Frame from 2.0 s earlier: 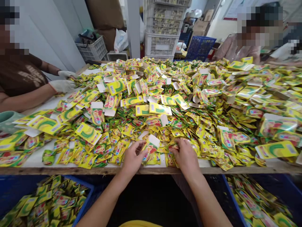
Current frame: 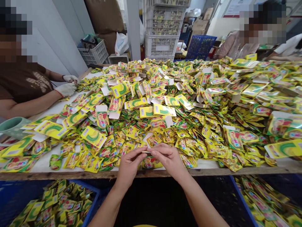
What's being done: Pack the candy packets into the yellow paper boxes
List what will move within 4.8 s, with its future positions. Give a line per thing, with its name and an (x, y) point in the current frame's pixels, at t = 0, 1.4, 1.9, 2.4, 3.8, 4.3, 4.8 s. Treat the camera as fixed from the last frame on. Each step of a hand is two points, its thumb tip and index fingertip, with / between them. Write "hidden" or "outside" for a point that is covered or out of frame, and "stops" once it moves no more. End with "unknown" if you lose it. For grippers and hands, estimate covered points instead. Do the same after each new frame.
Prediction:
yellow paper box: hidden hidden hidden hidden hidden (166, 135) (154, 138)
yellow paper box: (164, 110) (164, 110) (164, 110) (165, 153) (117, 148) stops
yellow paper box: (147, 112) (147, 112) (147, 112) (138, 132) (117, 134) stops
yellow paper box: (136, 103) (136, 103) (136, 103) (122, 116) (95, 145) stops
yellow paper box: (172, 101) (172, 101) (172, 101) (150, 139) (137, 156) hidden hidden
yellow paper box: (184, 102) (184, 102) (176, 116) (165, 135) (151, 157) hidden hidden
right hand: (151, 153)/(148, 151) (209, 95)/(210, 95) unknown

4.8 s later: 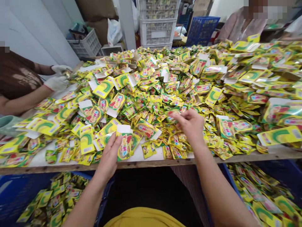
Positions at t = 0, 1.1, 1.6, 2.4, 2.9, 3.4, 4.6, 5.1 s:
yellow paper box: hidden (125, 153) (144, 148) (139, 150) (142, 150) (141, 152) (146, 153) hidden
green candy packet: (174, 117) (143, 150) (149, 144) hidden hidden hidden hidden hidden
right hand: (171, 116)/(179, 120) (144, 154)/(145, 149) (151, 145)/(146, 143) (145, 147)/(141, 148) (147, 150)/(150, 146) (143, 148)/(140, 144) (148, 155)/(143, 153) (190, 109)/(200, 113)

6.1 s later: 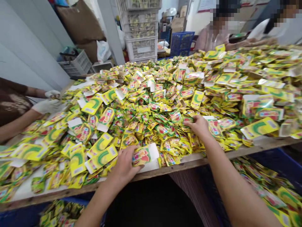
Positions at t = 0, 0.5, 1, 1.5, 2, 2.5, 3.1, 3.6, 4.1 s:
yellow paper box: (144, 155) (147, 151) (145, 156) (138, 159) (140, 159) (139, 159) (139, 160) (124, 170) hidden
green candy packet: (188, 121) (168, 129) (146, 148) hidden hidden hidden hidden hidden hidden
left hand: (139, 162)/(137, 148) (146, 158)/(142, 143) (148, 160)/(144, 151) (143, 163)/(145, 159) (137, 158)/(139, 152) (135, 155)/(135, 150) (138, 164)/(141, 156) (121, 169)/(121, 158) (89, 191)/(90, 185)
right hand: (181, 122)/(190, 120) (166, 131)/(168, 126) (149, 147)/(145, 146) (137, 164)/(135, 166) (139, 156)/(137, 154) (137, 153)/(138, 150) (140, 159)/(138, 158) (194, 143)/(188, 137) (169, 116)/(175, 115)

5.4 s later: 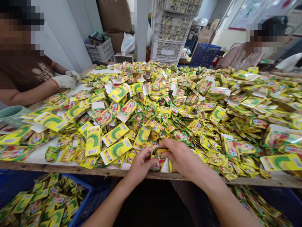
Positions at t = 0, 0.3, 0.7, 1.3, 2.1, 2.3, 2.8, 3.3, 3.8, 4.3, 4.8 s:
yellow paper box: (157, 160) (156, 157) (163, 161) (163, 158) (164, 159) (162, 158) (153, 162) hidden hidden hidden hidden
yellow paper box: (116, 151) (116, 151) (116, 151) (116, 151) (116, 151) (116, 151) (116, 151) (116, 151) (129, 149) (142, 151) (159, 151)
green candy packet: (180, 136) (180, 136) (180, 136) (180, 136) (180, 136) (180, 136) (180, 136) (197, 124) (204, 126) (181, 153) (169, 151)
left hand: (160, 159)/(157, 157) (157, 157)/(159, 152) (157, 164)/(158, 161) (151, 151)/(151, 148) (153, 155)/(155, 153) (152, 160)/(155, 152) (144, 161)/(147, 153) (95, 174)/(97, 168) (135, 145)/(129, 131) (140, 143)/(141, 141) (165, 164)/(161, 158)
right hand: (164, 151)/(157, 149) (160, 158)/(156, 157) (163, 168)/(161, 159) (158, 154)/(155, 150) (157, 155)/(157, 153) (161, 159)/(158, 154) (182, 140)/(176, 134) (192, 127)/(197, 122) (197, 126)/(200, 124) (171, 158)/(178, 151) unknown

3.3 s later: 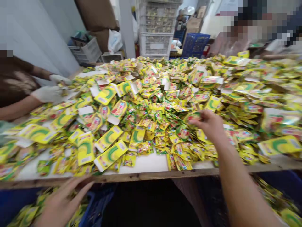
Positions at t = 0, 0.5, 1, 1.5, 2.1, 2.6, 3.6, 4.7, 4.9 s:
yellow paper box: (111, 156) (123, 154) (138, 154) (158, 151) (151, 158) (152, 159) (154, 162) hidden hidden
green candy packet: (194, 118) (201, 119) (178, 151) (167, 150) (155, 150) hidden hidden hidden hidden
left hand: (92, 185)/(93, 177) (129, 150)/(123, 135) (134, 147)/(136, 144) (163, 164)/(159, 159) (157, 163)/(154, 161) (155, 162)/(158, 159) (154, 162)/(157, 158) (66, 174)/(68, 172) (120, 149)/(126, 146)
right hand: (189, 122)/(194, 116) (193, 120)/(196, 117) (168, 158)/(174, 150) unknown

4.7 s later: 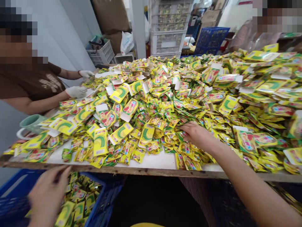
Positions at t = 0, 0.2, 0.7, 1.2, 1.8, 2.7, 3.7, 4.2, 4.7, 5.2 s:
yellow paper box: (147, 135) (147, 135) (147, 141) (152, 149) (149, 146) (153, 153) (156, 162) (154, 156) (154, 159) hidden
green candy packet: (182, 134) (183, 131) (173, 146) (164, 148) (156, 141) hidden hidden hidden hidden hidden
left hand: (85, 160)/(86, 159) (130, 143)/(135, 141) (149, 135)/(142, 123) (154, 153)/(154, 149) (155, 150)/(153, 144) (159, 156)/(160, 147) (154, 163)/(157, 154) (152, 151)/(153, 146) (155, 162)/(157, 156) unknown
right hand: (183, 136)/(179, 132) (186, 139)/(183, 137) (169, 150)/(171, 145) (160, 149)/(162, 145) (156, 143)/(152, 140) (156, 148)/(155, 151) (159, 160)/(159, 158) (157, 152)/(155, 150) (163, 156)/(155, 151) (160, 116)/(154, 116)

